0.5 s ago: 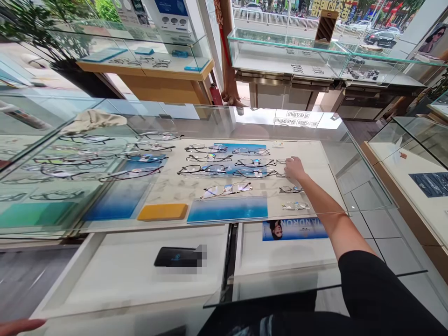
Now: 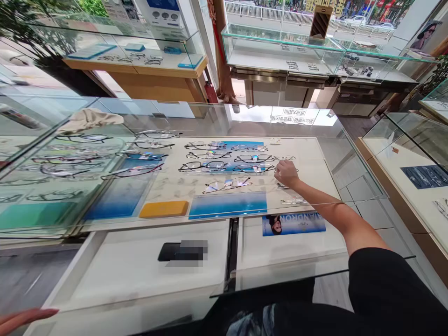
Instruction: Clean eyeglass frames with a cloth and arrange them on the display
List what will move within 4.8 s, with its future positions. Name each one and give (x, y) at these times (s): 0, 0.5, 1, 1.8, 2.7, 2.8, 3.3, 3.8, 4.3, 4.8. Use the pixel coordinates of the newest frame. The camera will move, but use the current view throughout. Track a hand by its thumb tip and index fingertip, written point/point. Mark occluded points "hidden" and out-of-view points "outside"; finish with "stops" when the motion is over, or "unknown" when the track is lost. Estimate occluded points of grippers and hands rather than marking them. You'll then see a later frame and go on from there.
gold-rimmed eyeglasses: (227, 185) (227, 185) (230, 179) (235, 220) (233, 204) stops
thin dark-rimmed eyeglasses: (255, 169) (255, 169) (255, 169) (255, 169) (255, 169) (255, 169) (255, 169) (250, 162) (223, 261) (257, 192)
thin dark-rimmed eyeglasses: (255, 159) (255, 159) (255, 159) (255, 159) (255, 159) (255, 159) (255, 159) (250, 153) (224, 255) (257, 189)
right hand: (277, 171)/(276, 172) (279, 240)/(290, 241) (327, 175)/(326, 167) (321, 184)/(322, 172) (320, 183)/(322, 172) (320, 184)/(322, 173) (288, 164)/(288, 165) (262, 158)/(262, 160) (254, 236)/(255, 239) (265, 191)/(264, 195)

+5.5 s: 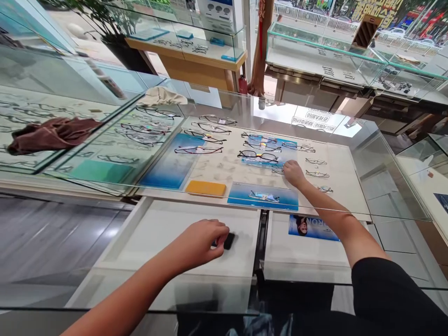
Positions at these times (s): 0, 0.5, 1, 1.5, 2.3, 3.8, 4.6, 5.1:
thin metal-rimmed eyeglasses: (300, 147) (300, 147) (300, 147) (300, 147) (300, 147) (281, 267) (285, 161) (287, 152)
left hand: (215, 245)/(214, 247) (217, 246)/(216, 250) (217, 246)/(216, 250) (216, 247)/(215, 249) (215, 246)/(217, 249) (216, 234)/(208, 240) (219, 241)/(202, 242) (206, 250)/(205, 252)
right hand: (285, 168)/(283, 170) (283, 177)/(282, 179) (287, 164)/(284, 165) (286, 166)/(283, 168) (280, 217)/(283, 222) (289, 280)/(282, 256) (287, 167)/(287, 160) (285, 155)/(285, 152)

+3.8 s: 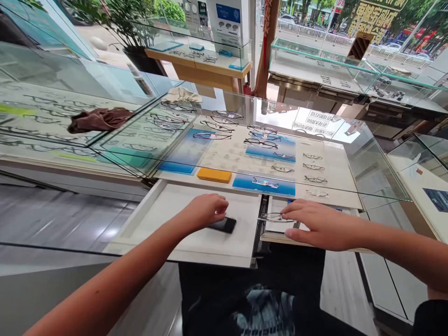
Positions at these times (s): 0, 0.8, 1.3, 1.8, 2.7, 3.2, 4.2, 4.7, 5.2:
thin metal-rimmed eyeglasses: (277, 218) (285, 155) (286, 149) (283, 150) (286, 146) stops
bunch of black-rimmed eyeglasses: (262, 140) (262, 140) (262, 140) (262, 140) (262, 140) (262, 140) (263, 141) (263, 141) (269, 198)
left hand: (222, 212)/(216, 216) (224, 218)/(211, 216) (213, 224)/(213, 226) (214, 225)/(213, 226) (217, 218)/(218, 218) (226, 219)/(225, 220) (261, 144)/(259, 143) (258, 145)/(257, 144) (255, 201)/(252, 204)
right hand: (284, 232)/(279, 223) (286, 161)/(287, 156) (284, 151)/(285, 149) (281, 152)/(282, 151) (275, 168)/(274, 172) (279, 225)/(289, 227) (334, 168)/(332, 163) stops

